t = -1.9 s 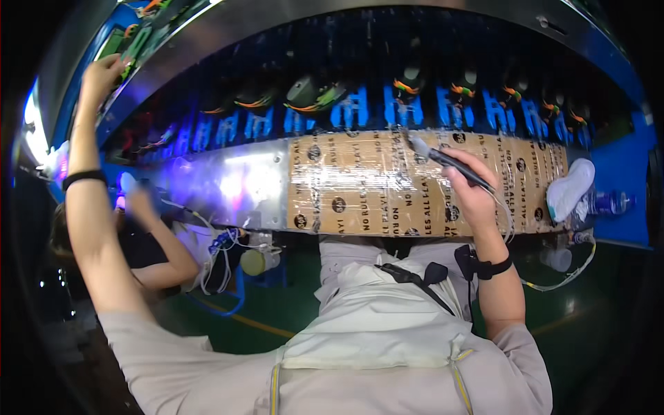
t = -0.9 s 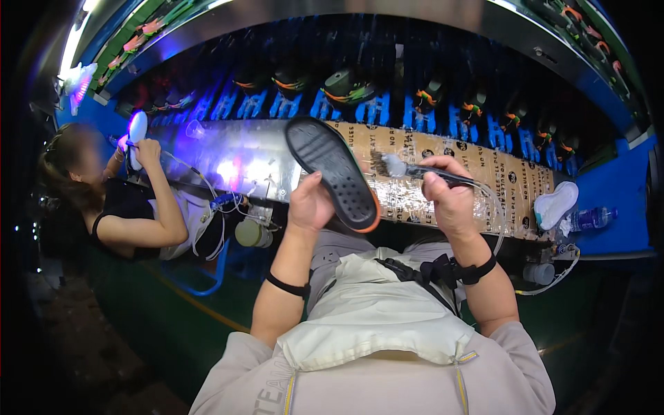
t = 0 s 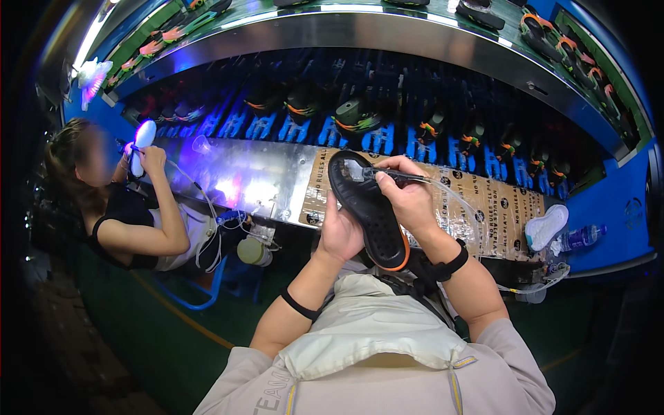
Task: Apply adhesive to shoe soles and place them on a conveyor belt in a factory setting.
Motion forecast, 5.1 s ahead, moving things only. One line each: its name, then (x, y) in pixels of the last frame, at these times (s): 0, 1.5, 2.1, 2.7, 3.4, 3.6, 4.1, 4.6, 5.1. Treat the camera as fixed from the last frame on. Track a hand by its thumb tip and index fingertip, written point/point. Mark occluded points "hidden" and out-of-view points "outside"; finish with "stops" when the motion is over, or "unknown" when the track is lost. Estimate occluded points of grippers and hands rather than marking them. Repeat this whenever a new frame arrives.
glue brush with feed tube: (386, 174) (366, 195) (359, 199) (366, 200) (359, 203) (398, 192) (387, 191) (352, 189) (354, 167)
black sole with orange and green trim: (369, 210) (323, 186) (287, 152) (365, 139) (327, 133) (310, 153) (337, 209) (343, 204) (344, 201)
left hand: (328, 187)/(369, 178) (283, 165)/(329, 150) (233, 143)/(303, 115) (344, 92)/(380, 114) (311, 95)/(341, 117) (260, 134)/(308, 126) (314, 207)/(345, 201) (320, 201)/(349, 192) (317, 199)/(348, 186)
right hand: (377, 176)/(378, 171) (362, 207)/(354, 192) (354, 220)/(343, 201) (361, 213)/(345, 194) (362, 215)/(346, 202) (402, 200)/(396, 185) (384, 196)/(380, 191) (347, 194)/(346, 180) (344, 176)/(344, 160)

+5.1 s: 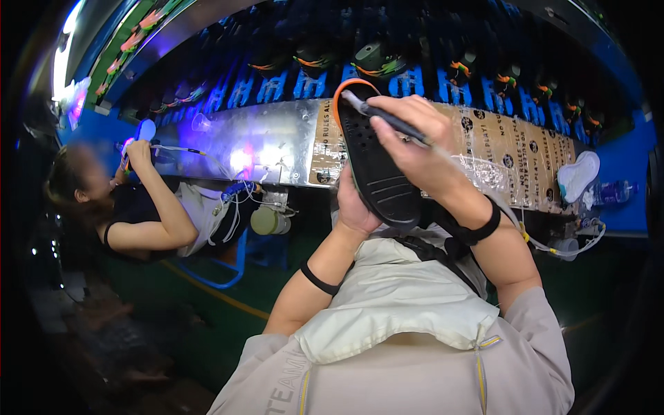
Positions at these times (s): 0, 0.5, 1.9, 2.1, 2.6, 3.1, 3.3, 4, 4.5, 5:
glue brush with feed tube: (386, 117) (369, 164) (411, 203) (416, 199) (415, 196) (460, 104) (422, 163) (424, 147) (452, 128) (456, 143)
black sole with orange and green trim: (376, 156) (356, 147) (320, 111) (360, 102) (414, 128) (386, 144) (385, 146) (382, 154) (335, 137) outside
left hand: (345, 157)/(378, 139) (330, 159)/(368, 136) (278, 123)/(345, 98) (315, 100)/(377, 94) (397, 107)/(410, 116) (360, 131)/(398, 134) (353, 137)/(391, 135) (349, 147)/(388, 144) (307, 156)/(344, 137) (177, 14)/outside
right hand: (375, 129)/(373, 110) (368, 167)/(358, 151) (399, 214)/(383, 196) (407, 213)/(391, 195) (414, 207)/(394, 190) (448, 119)/(441, 104) (419, 174)/(410, 158) (413, 165)/(405, 144) (447, 134)/(446, 117) (450, 146)/(451, 131)

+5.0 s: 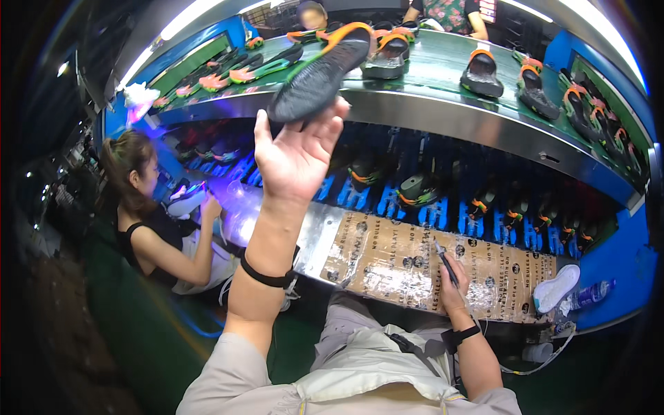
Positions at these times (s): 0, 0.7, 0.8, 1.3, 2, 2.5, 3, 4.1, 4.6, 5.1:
glue brush with feed tube: (448, 267) (439, 266) (442, 266) (441, 268) (452, 266) (415, 254) (401, 271) (379, 269) (377, 267) (378, 278)
black sole with orange and green trim: (320, 76) (329, 48) (336, 50) (337, 56) (337, 56) hidden hidden hidden hidden hidden
black sole with orange and green trim: (270, 65) (270, 65) (270, 65) (270, 65) (274, 116) (366, 258) (374, 259) (363, 265) (344, 242) (327, 218)
left hand: (272, 114)/(327, 104) (330, 75)/(310, 59) (334, 71)/(313, 55) (249, 88)/(244, 80) (267, 130)/(262, 125) (336, 243)/(370, 236) (348, 239)/(379, 236) (333, 245)/(365, 236) (308, 225)/(355, 218) (277, 206)/(337, 190)
right hand: (443, 268)/(446, 256) (437, 270)/(441, 258) (438, 271)/(441, 258) (437, 273)/(440, 259) (447, 268)/(448, 260) (414, 255)/(409, 247) (394, 274)/(392, 263) (377, 278)/(370, 265) (368, 285)/(361, 267) (373, 288)/(367, 276)

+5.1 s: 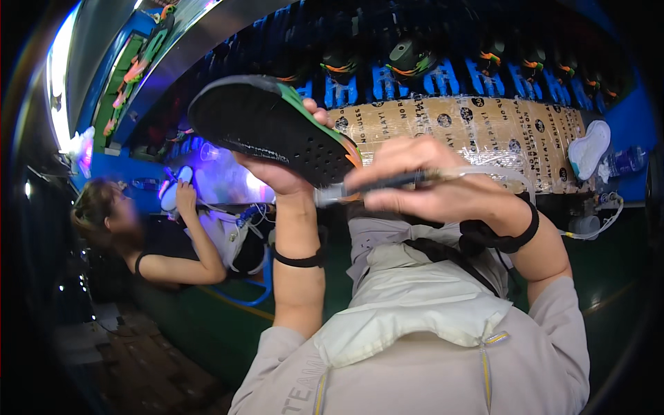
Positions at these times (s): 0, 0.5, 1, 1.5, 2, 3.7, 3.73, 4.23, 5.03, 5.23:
glue brush with feed tube: (376, 185) (381, 181) (390, 188) (432, 138) (390, 122) (359, 175) (357, 189) (373, 183) (393, 184) (391, 189)
black sole with orange and green trim: (278, 133) (368, 98) (381, 107) (343, 179) (378, 163) (308, 135) (305, 134) (281, 122) (375, 109) (379, 120)
left hand: (225, 147)/(286, 93) (315, 62)/(362, 66) (365, 57)/(382, 93) (301, 173)/(350, 169) (347, 169)/(383, 152) (283, 159)/(327, 125) (280, 157)/(326, 122) (253, 149)/(300, 106) (330, 95)/(364, 96) (341, 96)/(368, 107)
right hand: (373, 200)/(360, 185) (381, 188)/(359, 174) (394, 199)/(367, 190) (430, 142)/(423, 133) (375, 130)/(376, 120) (361, 207)/(341, 193) (362, 201)/(343, 187) (372, 209)/(353, 189) (399, 198)/(378, 184) (399, 216)/(373, 206)

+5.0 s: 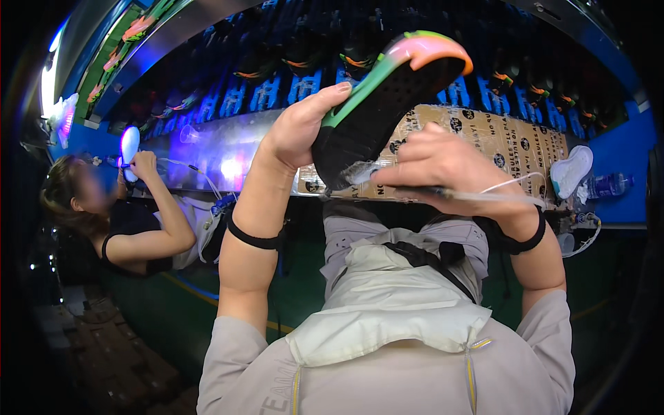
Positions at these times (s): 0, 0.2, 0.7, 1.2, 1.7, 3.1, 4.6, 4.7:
glue brush with feed tube: (399, 185) (401, 189) (430, 113) (399, 162) (395, 171) (430, 148) (416, 151) (412, 150)
black sole with orange and green trim: (382, 109) (383, 121) (365, 147) (355, 143) (358, 149) outside outside outside
left hand: (343, 87)/(377, 95) (354, 90)/(378, 106) (338, 138)/(383, 140) (316, 139)/(363, 133) (319, 145)/(365, 138) outside (127, 28)/(116, 57) (127, 31)/(115, 60)
right hand: (404, 199)/(385, 183) (405, 216)/(383, 205) (425, 122)/(417, 110) (392, 181)/(385, 160) (389, 186)/(378, 173) (425, 152)/(425, 137) (416, 164)/(415, 147) (415, 162)/(414, 146)

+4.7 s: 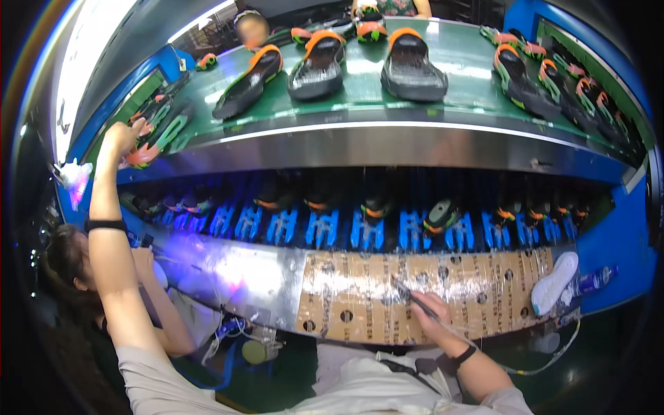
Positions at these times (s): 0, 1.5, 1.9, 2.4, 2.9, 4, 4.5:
glue brush with feed tube: (415, 299) (388, 306) (379, 301) (379, 348) (357, 327) (341, 387) (343, 371)
black sole with orange and green trim: (153, 117) (354, 315) (361, 321) (341, 310) (344, 325) (263, 303) (287, 284)
left hand: (153, 115)/(139, 141) (312, 299)/(357, 289) (320, 303)/(364, 290) (306, 295)/(349, 287) (306, 303)/(353, 294) (216, 289)/(274, 274) (220, 269)/(302, 237)
right hand: (416, 309)/(417, 296) (380, 310)/(373, 301) (367, 304)/(362, 295) (373, 351)/(368, 338) (356, 331)/(347, 316) (334, 390)/(320, 382) (342, 375)/(327, 364)

